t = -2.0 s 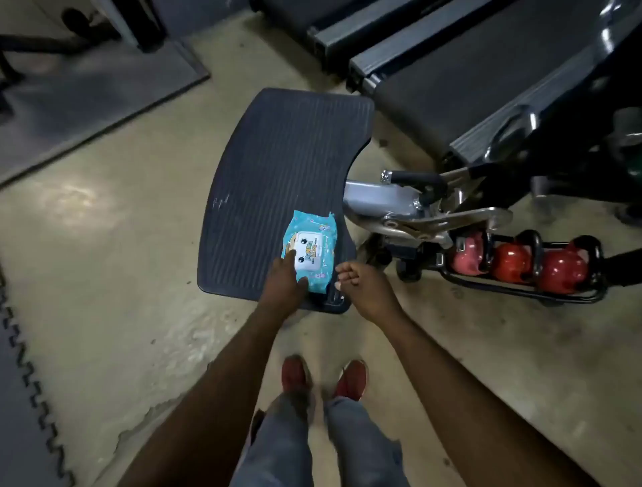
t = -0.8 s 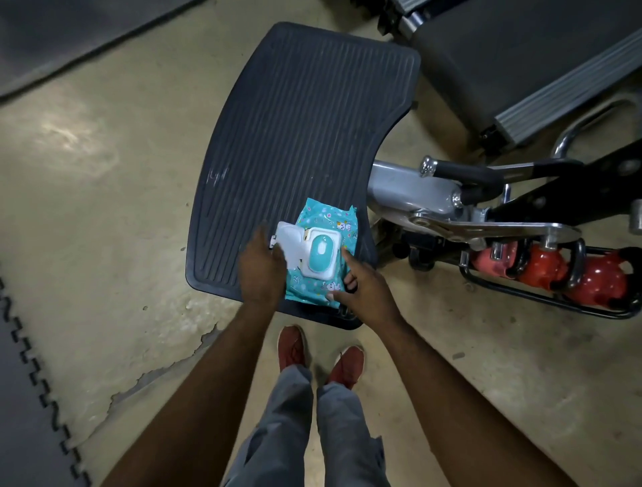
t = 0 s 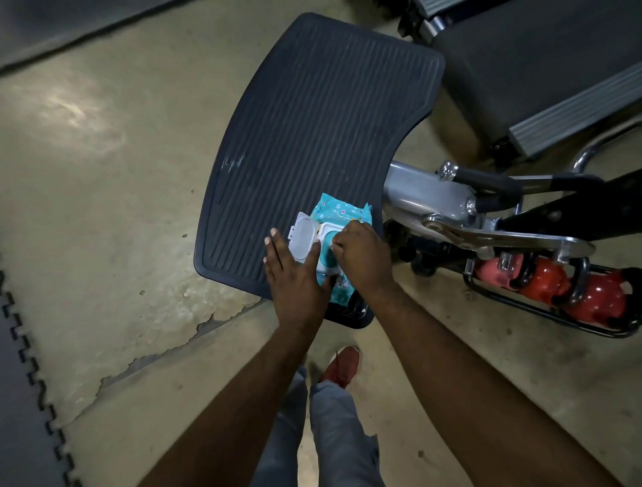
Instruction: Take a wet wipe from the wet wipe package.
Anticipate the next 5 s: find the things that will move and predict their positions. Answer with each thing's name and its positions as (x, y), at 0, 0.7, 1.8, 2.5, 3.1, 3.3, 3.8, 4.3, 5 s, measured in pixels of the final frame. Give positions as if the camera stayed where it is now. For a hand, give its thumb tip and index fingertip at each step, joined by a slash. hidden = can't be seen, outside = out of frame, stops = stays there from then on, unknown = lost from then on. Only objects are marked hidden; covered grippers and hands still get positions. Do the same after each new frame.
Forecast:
white wet wipe: hidden hidden hidden (340, 246) (346, 247) (348, 242) (389, 221) (620, 467) hidden
left hand: (337, 273)/(313, 239) (338, 273)/(315, 245) (340, 275)/(314, 246) (343, 275)/(318, 245) (346, 281)/(322, 250) (346, 281)/(320, 251) (339, 282)/(319, 257) outside/(593, 460) unknown
right hand: (336, 240)/(337, 241) (341, 245)/(343, 238) (342, 234)/(346, 235) (347, 240)/(348, 244) (359, 242)/(356, 243) (357, 232)/(359, 233) (423, 214)/(421, 221) outside outside

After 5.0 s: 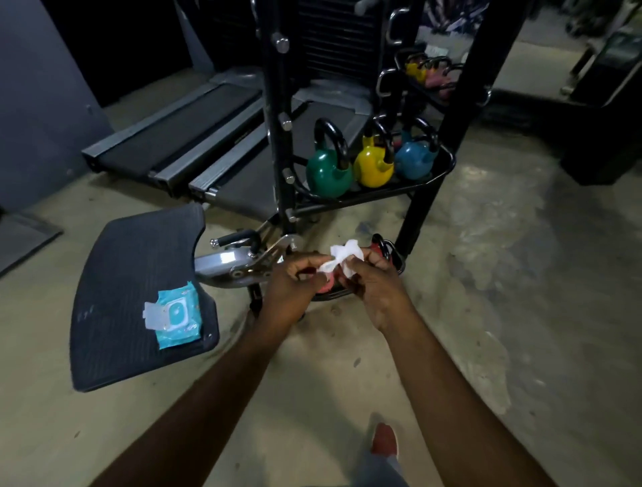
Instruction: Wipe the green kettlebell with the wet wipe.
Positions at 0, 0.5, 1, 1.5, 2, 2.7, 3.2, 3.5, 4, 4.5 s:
white wet wipe: (342, 257) (413, 203) (371, 165) (347, 146) (344, 155) (342, 162) (343, 158) (346, 151) (341, 135) (341, 121)
left hand: (324, 274)/(330, 261) (400, 222)/(412, 209) (366, 169)/(366, 166) (340, 133)/(334, 121) (342, 130)/(335, 119) (342, 130)/(334, 120) (341, 131)/(334, 121) (340, 129)/(335, 120) (334, 113)/(334, 113) (318, 120)/(317, 117)
right hand: (344, 262)/(341, 256) (418, 206)/(413, 197) (375, 164)/(372, 158) (353, 147)/(347, 142) (348, 157)/(342, 155) (344, 163)/(341, 160) (345, 160)/(340, 156) (347, 154)/(344, 149) (342, 140)/(339, 137) (345, 122)/(339, 119)

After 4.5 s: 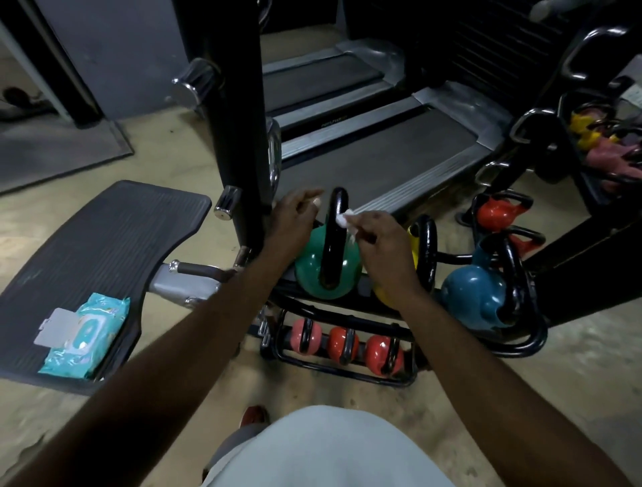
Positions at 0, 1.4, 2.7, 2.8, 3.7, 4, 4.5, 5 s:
white wet wipe: (345, 220) (346, 191) (334, 186) (336, 187) (348, 198) (353, 202) (348, 187) (342, 189)
left hand: (317, 200)/(323, 191) (346, 259)/(344, 236) (344, 255)/(345, 230) (345, 256)/(345, 231) (345, 258)/(345, 232) (347, 260)/(347, 232) (344, 262)/(345, 234) (332, 291)/(342, 260)
right hand: (351, 226)/(343, 215) (342, 194)/(342, 190) (334, 174)/(335, 182) (336, 180)/(338, 188) (347, 197)/(341, 203) (355, 201)/(348, 205) (342, 188)/(349, 200) (325, 207)/(326, 201)

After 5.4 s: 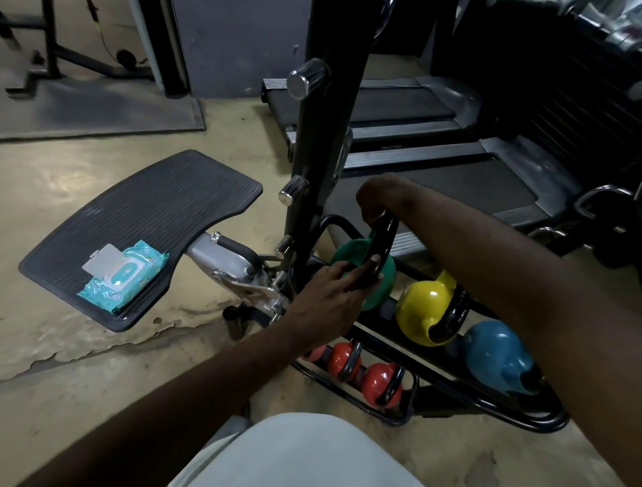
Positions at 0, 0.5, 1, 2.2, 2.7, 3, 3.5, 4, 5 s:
white wet wipe: (390, 209) (383, 210) (401, 229) (402, 226) (378, 239) (385, 242) (396, 246) (371, 252) (394, 251)
left hand: (361, 303)/(379, 272) (353, 306)/(376, 273) (354, 302)/(376, 275) (345, 317)/(373, 293) (339, 334)/(361, 308) (338, 334)/(360, 307) (336, 331)/(360, 299) (329, 343)/(358, 304) (397, 221)/(399, 211)
right hand: (364, 220)/(370, 217) (391, 206)/(390, 208) (394, 235)/(396, 227) (397, 225)/(397, 227) (375, 241)/(377, 240) (364, 241)/(368, 240) (391, 253)/(394, 246) (366, 255)/(369, 251) (389, 258)/(393, 256)

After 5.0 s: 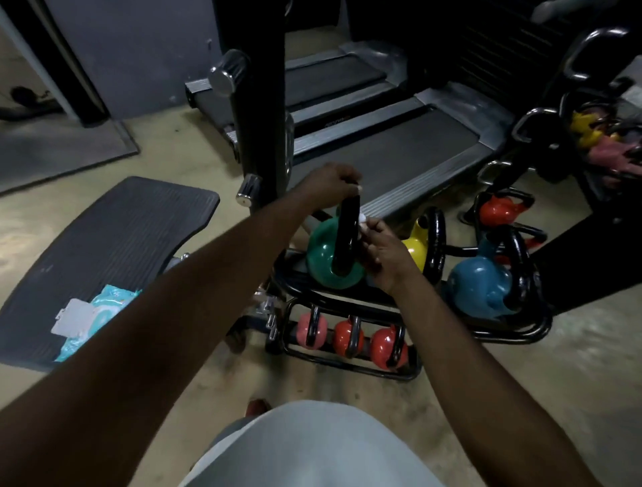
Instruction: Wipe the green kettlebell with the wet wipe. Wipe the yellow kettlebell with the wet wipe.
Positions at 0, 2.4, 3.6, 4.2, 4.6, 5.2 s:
white wet wipe: (363, 221) hidden (354, 271) (358, 252) (348, 264) (427, 287)
left hand: (359, 192)/(358, 182) (359, 209)/(352, 187) (360, 208)/(360, 187) (361, 208)/(361, 185) (361, 207)/(361, 184) (426, 219)/(429, 201)
right hand: (360, 229)/(364, 226) (327, 253)/(326, 262) (353, 281)/(352, 268) (356, 259)/(352, 251) (346, 276)/(348, 261) (427, 290)/(428, 286)

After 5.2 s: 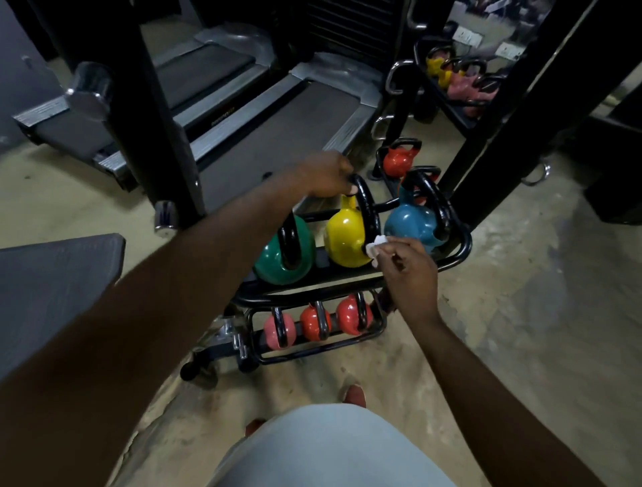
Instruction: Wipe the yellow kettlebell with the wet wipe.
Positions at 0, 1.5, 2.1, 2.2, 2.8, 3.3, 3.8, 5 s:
white wet wipe: (376, 248) (377, 231) (371, 196) (364, 221) (368, 200) (367, 174) (348, 170) (360, 172)
left hand: (354, 187)/(349, 169) (370, 193)/(365, 180) (381, 277)/(389, 254) (383, 276)/(388, 255) (379, 257)/(382, 234) (385, 232)/(380, 208) (379, 239)/(378, 208) (377, 238)/(378, 208)
right hand: (377, 250)/(377, 246) (375, 233)/(375, 222) (368, 196)/(372, 192) (362, 220)/(361, 211) (367, 196)/(366, 194) (362, 177)/(362, 179) (344, 172)/(360, 176) (359, 181)/(356, 182)

